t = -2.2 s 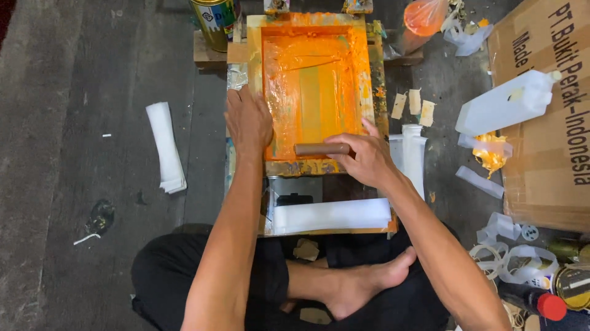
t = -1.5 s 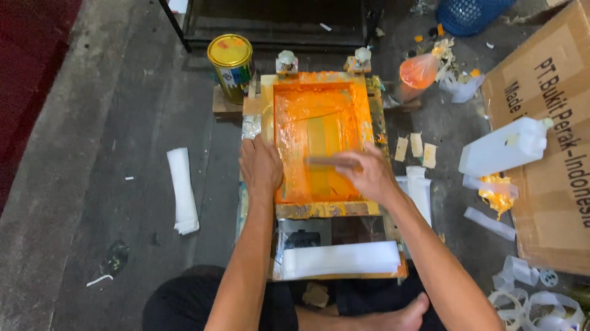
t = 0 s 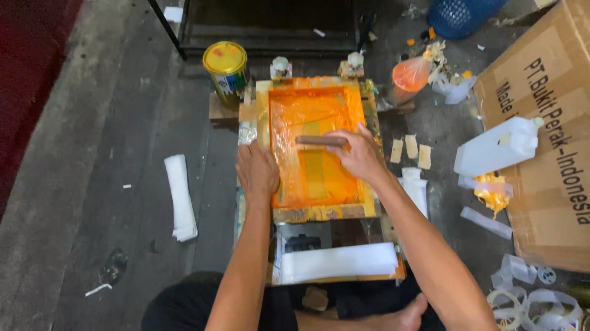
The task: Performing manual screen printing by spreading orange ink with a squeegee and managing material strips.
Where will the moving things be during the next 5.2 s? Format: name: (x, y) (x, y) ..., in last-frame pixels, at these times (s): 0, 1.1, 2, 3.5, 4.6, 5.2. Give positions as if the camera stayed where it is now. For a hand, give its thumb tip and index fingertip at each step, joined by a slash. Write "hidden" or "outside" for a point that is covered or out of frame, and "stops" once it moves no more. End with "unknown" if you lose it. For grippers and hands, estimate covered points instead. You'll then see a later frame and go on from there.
wooden squeegee: (322, 141) (320, 197) (315, 162) (316, 172) (314, 132) (317, 188)
right hand: (327, 147)/(326, 138) (331, 198)/(330, 192) (327, 163)/(326, 159) (329, 173)/(326, 168) (324, 138)/(323, 135) (331, 192)/(330, 188)

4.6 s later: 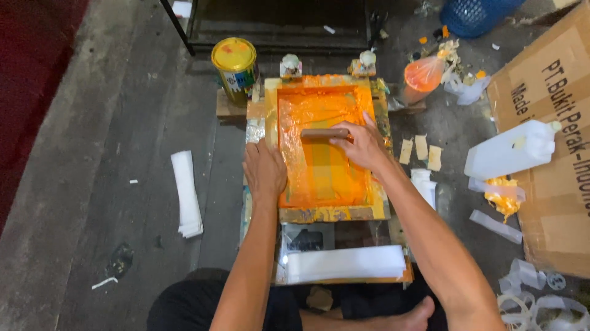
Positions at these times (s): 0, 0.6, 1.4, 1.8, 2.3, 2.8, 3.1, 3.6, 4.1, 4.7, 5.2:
wooden squeegee: (325, 134) (331, 190) (352, 172) (372, 158) (380, 162) (375, 164) (381, 158) stops
wooden printing screen with orange ink: (324, 149) (324, 149) (324, 149) (324, 149) (323, 145) (322, 143) (325, 144) (325, 123) (326, 118) (325, 114) (325, 112)
left hand: (274, 145)/(266, 142) (272, 139)/(265, 136) (275, 174)/(268, 162) (291, 219)/(267, 196) (289, 220)/(265, 193) (287, 218)/(267, 196) (283, 217)/(271, 199) (270, 180)/(253, 164) (265, 167)/(250, 153) stops
right hand: (334, 137)/(332, 135) (339, 194)/(338, 190) (352, 199)/(359, 191) (368, 182)/(384, 184) (381, 181)/(384, 190) (374, 188)/(388, 184) (394, 210)/(397, 200) (330, 246)/(329, 235) (322, 237)/(324, 219) (320, 235)/(321, 219) (322, 233)/(321, 223)

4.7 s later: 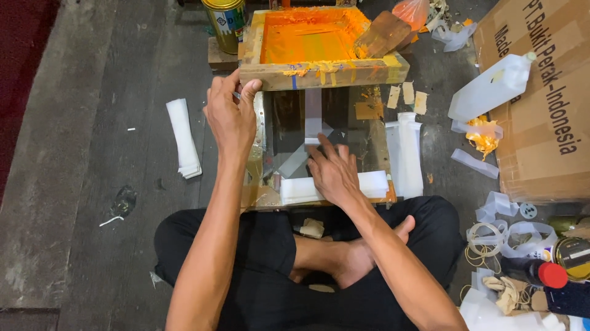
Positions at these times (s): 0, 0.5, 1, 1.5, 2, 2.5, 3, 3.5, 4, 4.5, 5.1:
wooden printing screen with orange ink: (315, 46) (316, 46) (314, 48) (316, 74) (317, 78) stops
translucent white strip: (313, 116) (319, 116) (328, 129) (355, 178) (332, 155) (253, 154) (174, 133) (186, 125) hidden hidden hidden
stack of white strips: (183, 138) (183, 138) (183, 138) (183, 138) (183, 138) (183, 138) (183, 138) (183, 138) (185, 121) (178, 121) (183, 122)
left hand: (260, 78)/(246, 68) (258, 77)/(245, 66) (261, 85)/(248, 74) (271, 135)/(257, 121) (277, 146)/(267, 134) (231, 161)/(263, 180) (178, 141)/(182, 141) (184, 138)/(183, 137) (182, 142)/(184, 143) (188, 141)/(184, 141) (187, 145)/(180, 138)
right hand: (311, 159)/(312, 150) (313, 158)/(313, 154) (333, 168)/(322, 167) (400, 166)/(399, 167) (380, 155)/(374, 157) (283, 165)/(271, 169) (208, 159)/(189, 146) (206, 149)/(204, 138) (201, 141)/(206, 134) (199, 140)/(199, 130) (205, 144)/(203, 149)

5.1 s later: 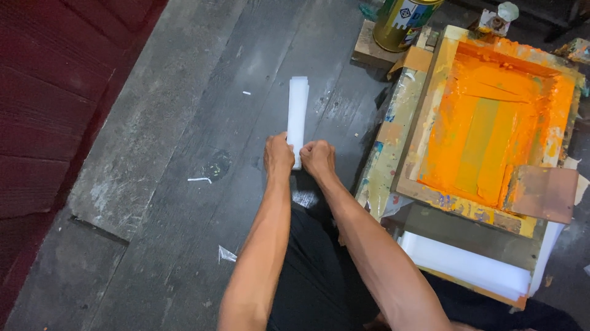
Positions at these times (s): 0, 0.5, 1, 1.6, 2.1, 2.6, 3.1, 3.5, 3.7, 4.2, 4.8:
wooden printing screen with orange ink: (489, 129) (489, 129) (489, 129) (489, 129) (489, 129) (489, 129) (489, 129) (489, 129) (488, 144) (555, 125) (560, 121)
translucent white strip: hidden hidden hidden hidden (473, 284) (489, 290) (569, 288) (513, 296) (485, 314) (477, 202) (481, 185)
stack of white strips: (297, 121) (298, 125) (333, 160) stops
left hand: (290, 146)/(285, 134) (291, 144)/(283, 135) (402, 219)/(405, 219) (444, 290)/(447, 264) (447, 285)/(437, 277) (472, 282)/(473, 279) (470, 302)/(477, 303) (412, 216)/(402, 187) (421, 215)/(411, 183) (502, 176)/(482, 132) (514, 154)/(485, 114)
right hand: (307, 151)/(302, 155) (314, 149)/(309, 152) (475, 248)/(478, 232) (514, 286)/(509, 275) (521, 286)/(517, 278) (521, 286)/(521, 279) (550, 303)/(548, 278) (510, 307)/(497, 320) (484, 320)/outside (486, 240)/(495, 227) (462, 218)/(461, 199)

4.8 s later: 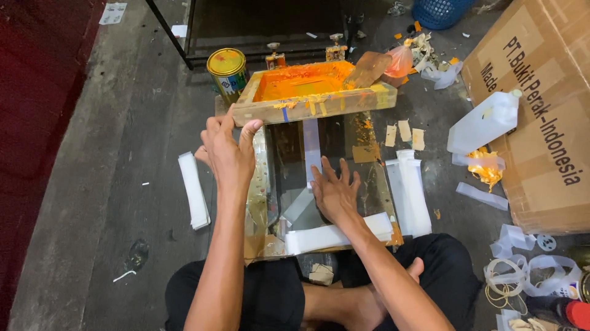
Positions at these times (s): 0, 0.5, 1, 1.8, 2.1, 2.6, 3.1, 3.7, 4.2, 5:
wooden printing screen with orange ink: (312, 90) (309, 90) (308, 89) (309, 89) (309, 90) (311, 96) (314, 124) (310, 128) stops
left hand: (262, 120)/(236, 105) (260, 121)/(234, 105) (259, 121)/(234, 106) (260, 122)/(235, 106) (260, 123)/(235, 106) (265, 136)/(240, 120) (283, 188)/(263, 175) (271, 194)/(256, 180) (332, 223)/(327, 187) (258, 160)/(242, 140)
right hand: (313, 182)/(313, 169) (315, 180)/(312, 167) (318, 178)/(314, 168) (317, 177)/(312, 168) (317, 177)/(312, 167) (325, 188)/(320, 178) (339, 215)/(330, 207) (364, 215)/(360, 226) (352, 252)/(405, 255) (322, 257)/(304, 229)

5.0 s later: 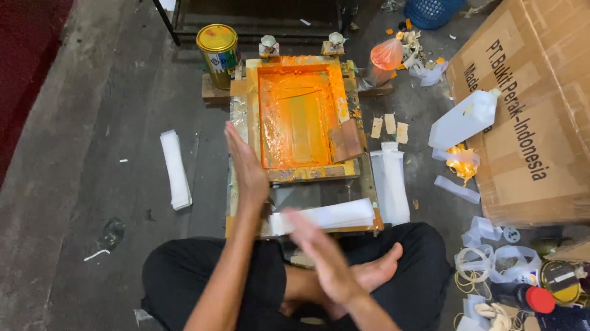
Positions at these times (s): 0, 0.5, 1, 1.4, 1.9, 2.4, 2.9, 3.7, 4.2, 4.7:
wooden squeegee: (346, 141) (328, 128) (291, 105) (293, 147) (293, 159) (293, 98) (293, 150) (289, 110) (288, 126) (290, 156)
left hand: (245, 145)/(230, 126) (257, 154)/(242, 140) (257, 154)/(243, 140) (254, 156)/(241, 141) (253, 155)/(241, 140) (256, 159)/(243, 144) (255, 157)/(242, 141) stops
right hand: (305, 242)/(288, 215) (329, 139)/(341, 126) (296, 112)/(295, 110) (303, 151)/(297, 151) (303, 164)/(306, 167) (298, 105)/(301, 106) (304, 157)/(305, 159) (300, 119)/(301, 122) (298, 131)/(302, 134) (304, 163)/(298, 164)

